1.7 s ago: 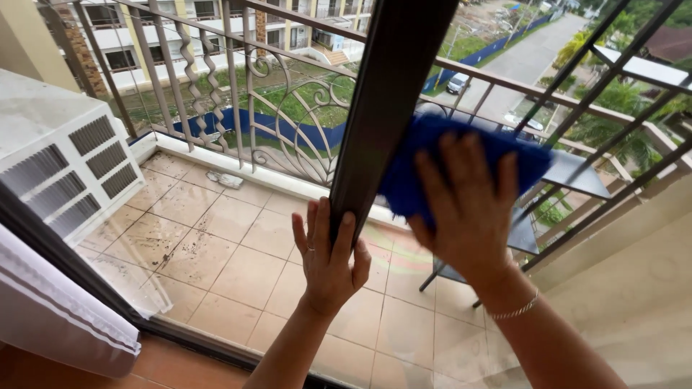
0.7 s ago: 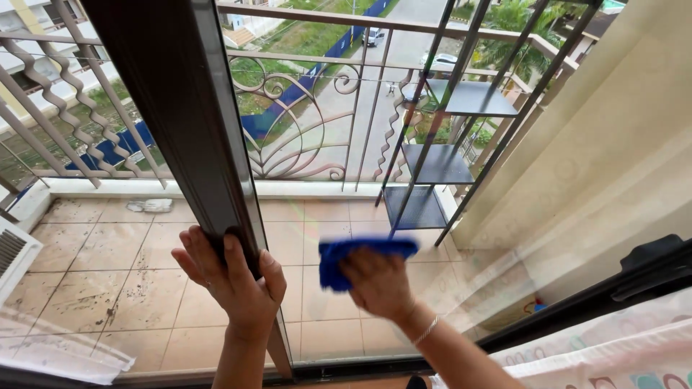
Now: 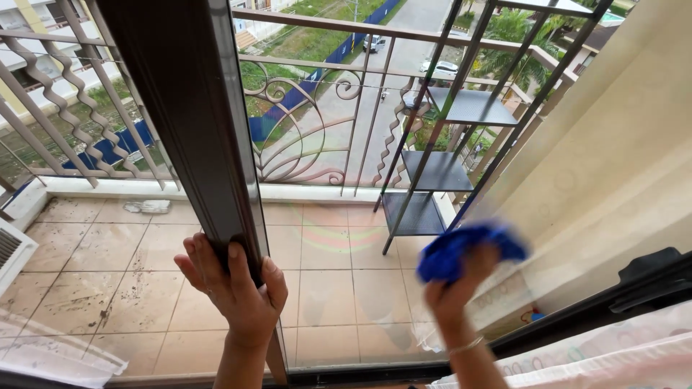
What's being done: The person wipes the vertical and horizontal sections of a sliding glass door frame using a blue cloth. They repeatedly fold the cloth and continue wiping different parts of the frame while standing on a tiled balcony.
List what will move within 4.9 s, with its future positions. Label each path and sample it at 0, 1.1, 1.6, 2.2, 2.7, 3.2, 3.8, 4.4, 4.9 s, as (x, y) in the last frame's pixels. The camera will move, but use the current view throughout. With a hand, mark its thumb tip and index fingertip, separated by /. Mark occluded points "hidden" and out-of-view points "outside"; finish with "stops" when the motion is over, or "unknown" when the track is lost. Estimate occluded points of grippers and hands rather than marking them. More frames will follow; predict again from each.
blue cloth: (467, 251) (655, 247) outside outside outside (597, 232) (614, 178) (583, 134) (387, 32)
left hand: (262, 262)/(237, 246) (463, 246)/(480, 223) (555, 232)/(581, 203) (553, 234)/(570, 206) (543, 235)/(562, 206) (536, 237)/(559, 211) (534, 250)/(551, 224) (543, 283)/(554, 253) (284, 263)/(280, 239)
right hand: (440, 275)/(465, 244) (630, 256)/(681, 243) outside outside outside (579, 252)/(584, 234) (602, 202)/(591, 188) (565, 174)/(551, 154) (373, 110)/(353, 63)

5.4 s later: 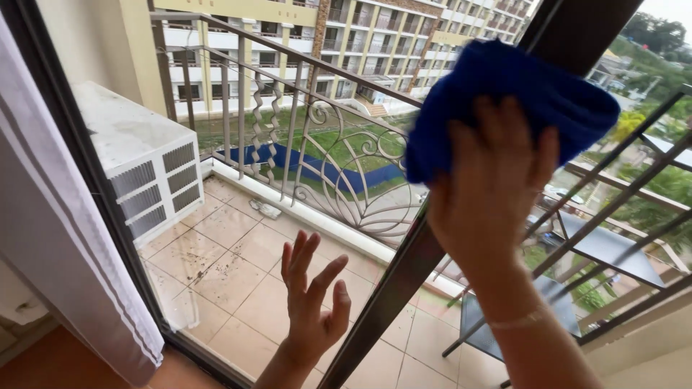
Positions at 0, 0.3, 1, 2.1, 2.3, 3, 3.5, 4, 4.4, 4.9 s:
blue cloth: (506, 110) (374, 282) (479, 276) (486, 376) (610, 351) outside outside outside (581, 372) (678, 289)
left hand: (337, 281)/(344, 260) (320, 285)/(326, 264) (433, 263)/(436, 226) (438, 258)/(436, 228) (437, 257)/(435, 228) unknown
right hand: (447, 175)/(460, 136) (368, 303)/(358, 280) (429, 305)/(443, 272) (469, 382)/(471, 371) (557, 348)/(579, 354) outside outside outside outside/(568, 370) (667, 328)/(671, 300)

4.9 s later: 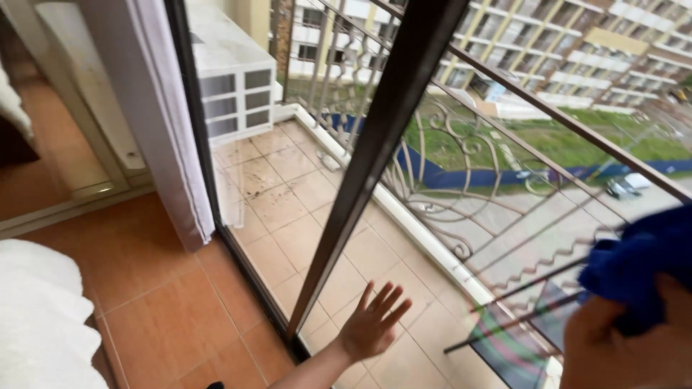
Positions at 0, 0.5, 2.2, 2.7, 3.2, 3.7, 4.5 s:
blue cloth: (643, 265) (440, 180) (322, 34) outside outside (251, 109) (305, 185)
left hand: (392, 324)/(408, 301) (309, 261)/(313, 235) (303, 57)/(321, 44) outside outside (244, 118)/(256, 117) (294, 198)/(311, 201)
right hand: (610, 301)/(631, 277) (415, 209)/(415, 202) unknown

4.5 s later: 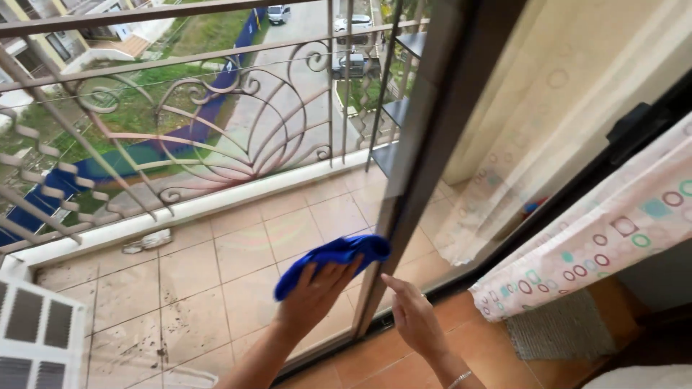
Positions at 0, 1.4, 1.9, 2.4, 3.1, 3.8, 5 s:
blue cloth: (330, 263) (521, 180) hidden hidden (427, 276) (388, 286) (488, 220)
left hand: (339, 281)/(360, 260) (535, 189)/(543, 173) unknown
right hand: (397, 296)/(384, 276) (547, 202)/(539, 193) unknown

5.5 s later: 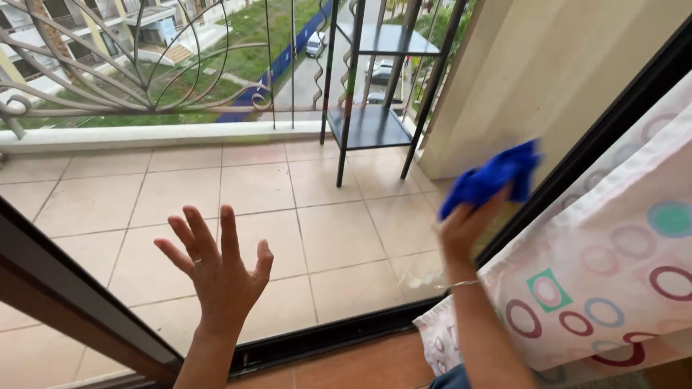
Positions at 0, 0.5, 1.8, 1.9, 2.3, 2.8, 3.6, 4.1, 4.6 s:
blue cloth: (492, 178) (496, 225) (388, 218) (458, 201) (473, 204) (452, 200) (315, 208) (236, 202) (76, 213)
left hand: (260, 241)/(223, 208) (253, 245)/(213, 211) (254, 256)/(229, 222) (253, 258)/(231, 224) (260, 258)/(215, 225) (231, 268)/(196, 238) (317, 244)/(328, 225) (249, 250)/(248, 215) (168, 254)/(161, 225)
right hand: (471, 199)/(505, 181) (491, 237)/(521, 233) (374, 237)/(371, 212) (428, 219)/(441, 198) (438, 231)/(468, 212) (427, 218)/(468, 197) (346, 258)/(351, 215) (409, 211)/(414, 183) (445, 202)/(444, 178)

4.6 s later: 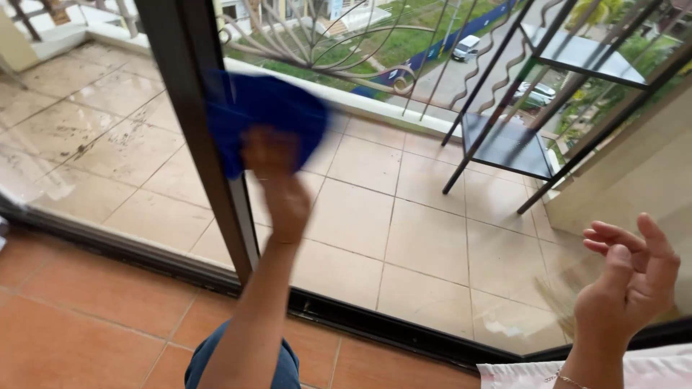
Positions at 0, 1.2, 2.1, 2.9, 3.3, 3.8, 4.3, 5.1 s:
blue cloth: (265, 119) (434, 219) (486, 224) (503, 258) (497, 267) (487, 268) (472, 271) (493, 233)
left hand: (309, 181)/(315, 154) (360, 202)/(354, 165) (457, 266)/(461, 268) (432, 231)/(428, 200) (435, 226)/(428, 230) (426, 227)/(416, 230) (447, 248)/(434, 246) (420, 252)/(438, 210)
right hand: (623, 247)/(638, 219) (411, 246)/(442, 225) (520, 261)/(505, 226) (549, 276)/(556, 255) (550, 267)/(561, 255) (543, 285)/(545, 256) (484, 280)/(500, 250) (470, 323)/(479, 270)

